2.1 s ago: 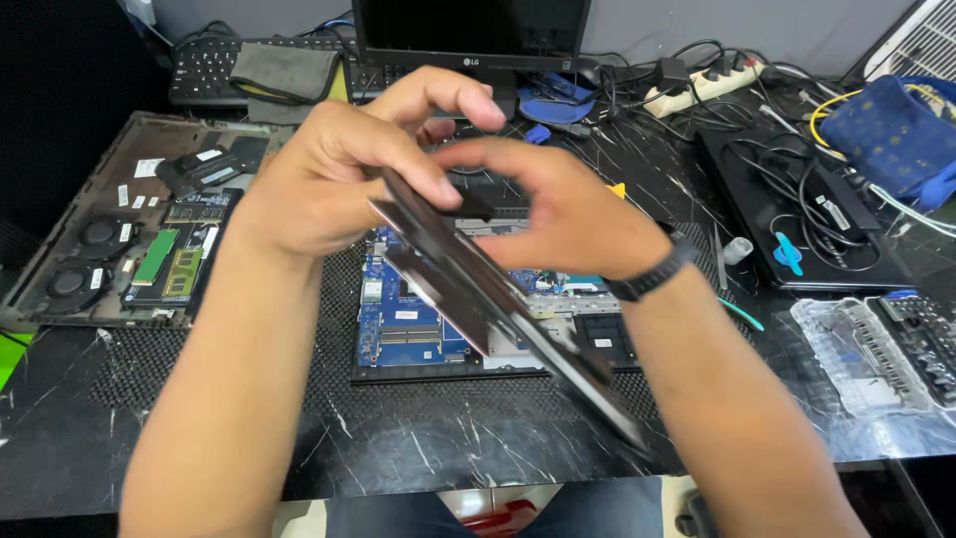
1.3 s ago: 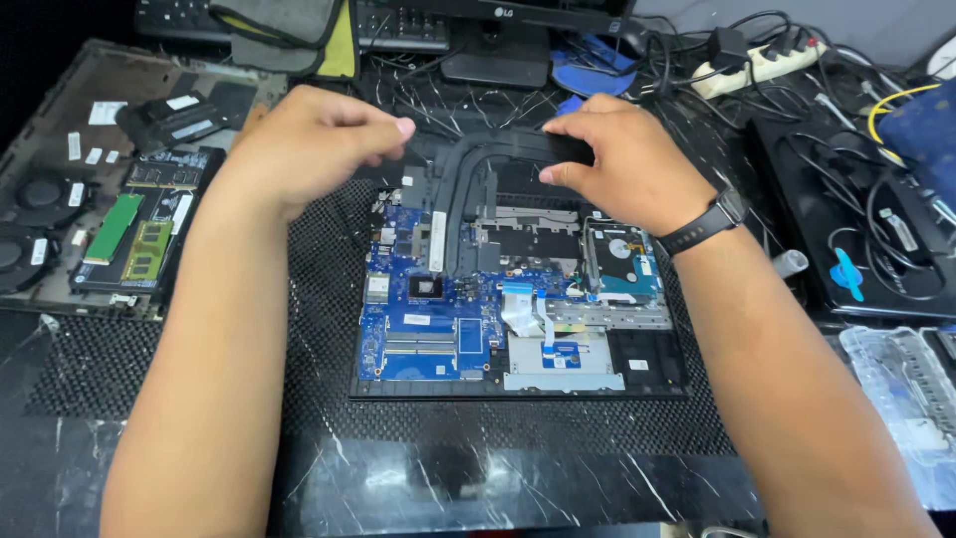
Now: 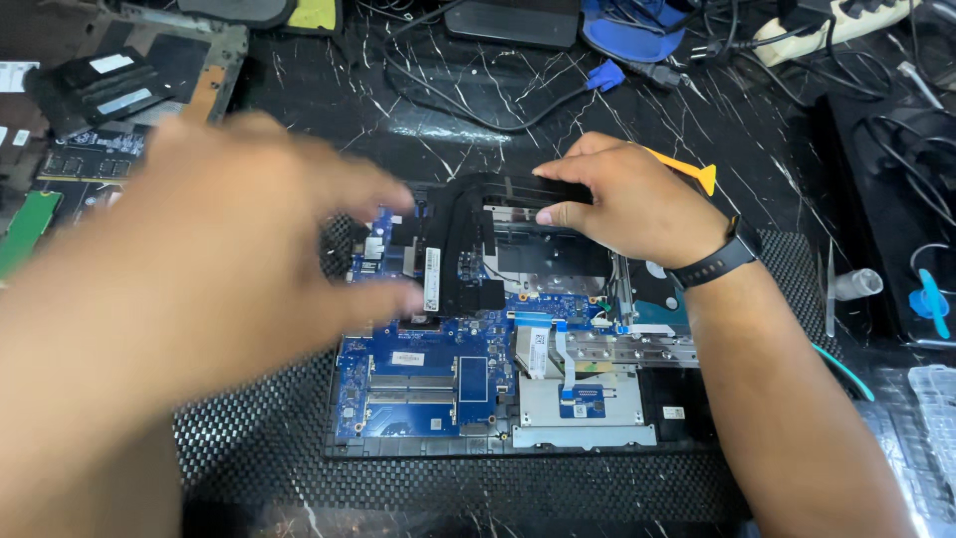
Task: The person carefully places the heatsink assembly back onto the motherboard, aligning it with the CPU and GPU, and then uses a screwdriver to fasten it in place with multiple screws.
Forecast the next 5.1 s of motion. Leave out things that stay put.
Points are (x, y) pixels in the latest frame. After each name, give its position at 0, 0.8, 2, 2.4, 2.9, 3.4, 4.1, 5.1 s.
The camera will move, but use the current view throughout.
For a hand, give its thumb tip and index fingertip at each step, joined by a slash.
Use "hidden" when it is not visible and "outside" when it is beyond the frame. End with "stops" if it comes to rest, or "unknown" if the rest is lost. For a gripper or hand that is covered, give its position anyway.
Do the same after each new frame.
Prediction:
black heatsink with curved heat pipes: (463, 202) (446, 215) stops
left hand: (412, 319)/(410, 220) (423, 363)/(429, 314) (431, 343)/(446, 311) (428, 336)/(441, 310) (425, 335)/(439, 304) (417, 334)/(432, 305) (423, 339)/(435, 309) (426, 348)/(433, 308)
right hand: (547, 226)/(536, 180) (522, 242)/(514, 197) (528, 236)/(522, 203) (527, 236)/(521, 202) (565, 220)/(551, 193) (627, 210)/(617, 201) (586, 236)/(577, 220) (585, 240)/(583, 220)

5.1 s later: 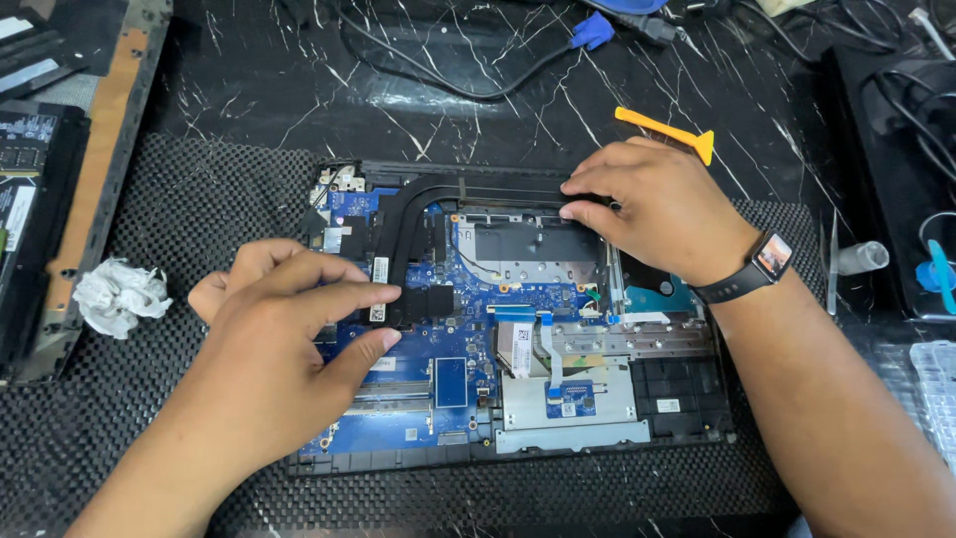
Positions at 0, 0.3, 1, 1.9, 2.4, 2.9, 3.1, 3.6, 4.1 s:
left hand: (393, 353)/(399, 307) (393, 354)/(396, 307) (388, 356)/(387, 305) (386, 356)/(386, 310) (391, 356)/(384, 312) (393, 352)/(388, 325) (392, 353)/(390, 327) (392, 355)/(385, 321) (394, 359)/(373, 309)

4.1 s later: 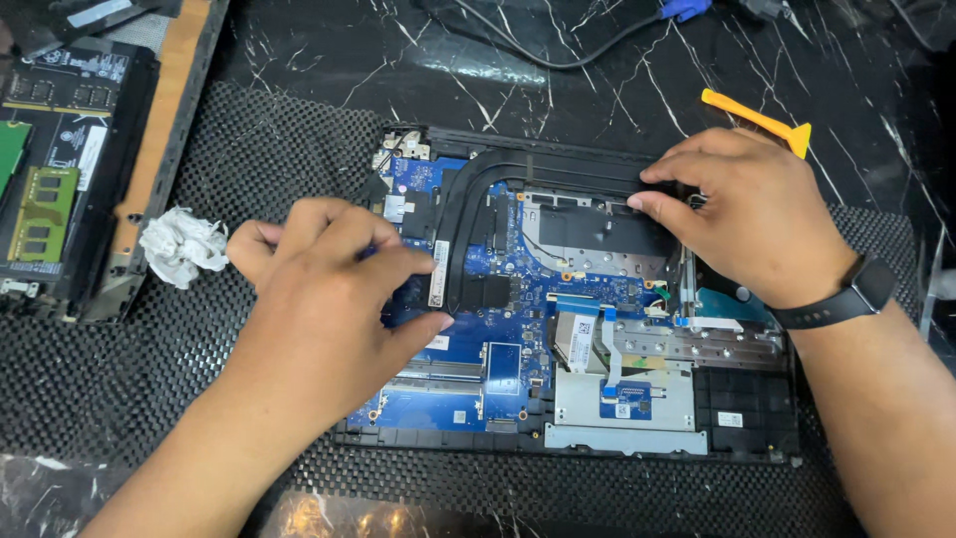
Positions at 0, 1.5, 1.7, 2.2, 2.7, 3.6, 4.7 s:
black heatsink with curved heat pipes: (482, 172) (482, 171) (482, 172) (482, 172) (468, 174) (461, 181) (461, 179)
left hand: (449, 336)/(433, 282) (445, 342)/(377, 316) (446, 344)/(377, 318) (445, 346)/(377, 316) (257, 187)/(220, 189) (305, 218)/(278, 214) (309, 216)/(281, 208)
right hand: (639, 209)/(650, 182) (639, 210)/(647, 182) (639, 210)/(647, 182) (639, 211)/(648, 182) (578, 235)/(583, 212) (447, 304)/(455, 222) (451, 305)/(462, 206)

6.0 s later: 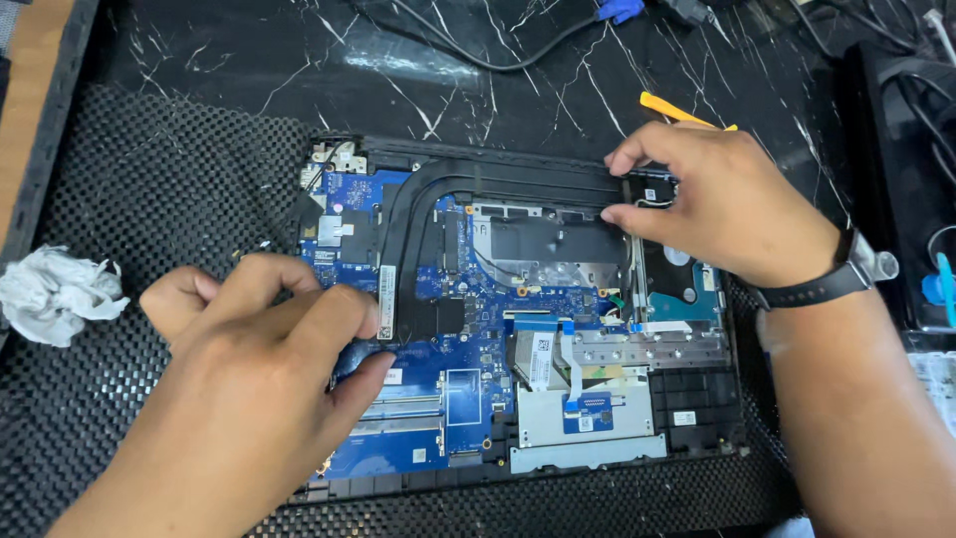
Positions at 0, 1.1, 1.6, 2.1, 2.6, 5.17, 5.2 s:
left hand: (379, 372)/(362, 340) (330, 366)/(349, 342) (391, 373)/(385, 352) (385, 362)/(373, 356) (382, 364)/(377, 356) (830, 468)/(846, 464) (830, 468)/(846, 464)
right hand: (615, 228)/(621, 182) (615, 221)/(619, 187) (555, 218)/(547, 187) (554, 213)/(548, 187) (553, 213)/(546, 187) outside/(952, 393) outside/(954, 398)

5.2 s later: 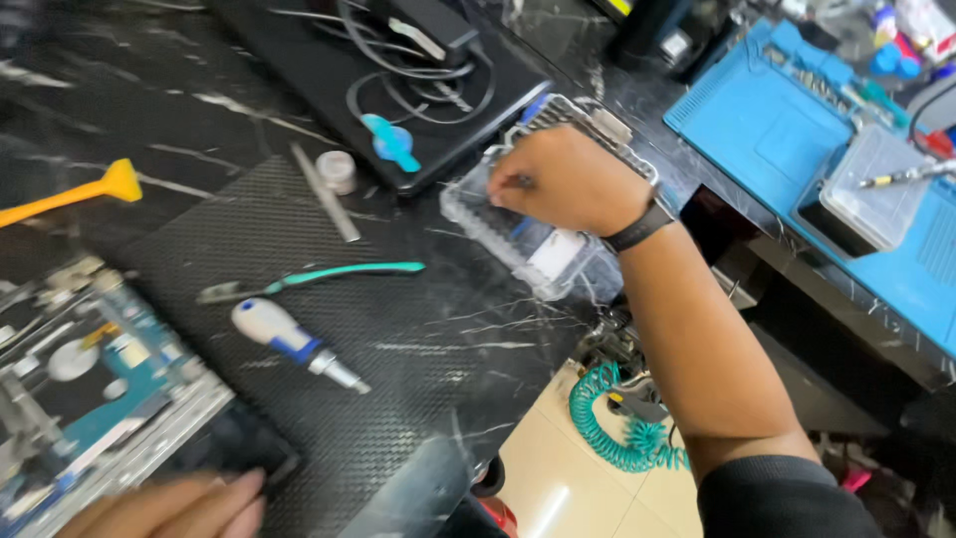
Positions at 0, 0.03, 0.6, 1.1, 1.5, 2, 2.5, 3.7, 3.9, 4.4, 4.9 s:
tiny black screw: hidden hidden hidden hidden hidden hidden (414, 346) (423, 378) (418, 378) (414, 363) (425, 357)
tiny black screw: hidden hidden hidden hidden hidden hidden (420, 338) (431, 369) (424, 369) (421, 353) hidden
left hand: (282, 461)/(302, 438) (282, 461)/(302, 438) (444, 238)/(453, 226) (394, 304)/(402, 294) (373, 317)/(386, 289) (301, 266)/(443, 226) (292, 286)/(439, 241) (337, 313)/(451, 274) (333, 314)/(444, 274) (318, 300)/(437, 258) (323, 297)/(448, 253)
right hand: (498, 205)/(497, 206) (500, 204)/(500, 209) (498, 207)/(505, 211) (498, 207)/(485, 218) (490, 199)/(485, 208) (428, 330)/(416, 336) (504, 191)/(506, 194) (531, 214)/(509, 221) (528, 209)/(508, 221) (498, 212)/(483, 209) (442, 371)/(434, 365)

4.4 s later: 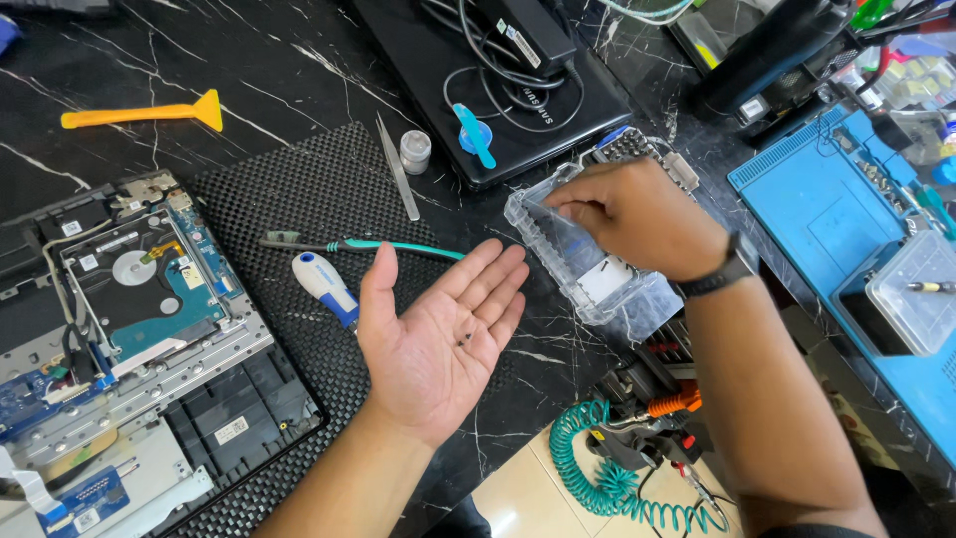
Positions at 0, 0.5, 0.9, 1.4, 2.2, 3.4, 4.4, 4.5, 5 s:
white and blue screwdriver: (336, 297) (336, 297) (336, 297) (336, 297) (336, 297) outside outside outside outside
tiny black screw: (460, 344) (469, 341) (421, 362) hidden hidden outside outside outside hidden
left hand: (386, 261)/(504, 250) (391, 259)/(511, 248) (342, 279)/(463, 258) (280, 310)/(405, 271) outside outside outside outside outside
right hand: (561, 222)/(546, 215) (484, 358)/(476, 351) (562, 222)/(559, 219) (393, 414)/(389, 417) outside outside outside outside outside

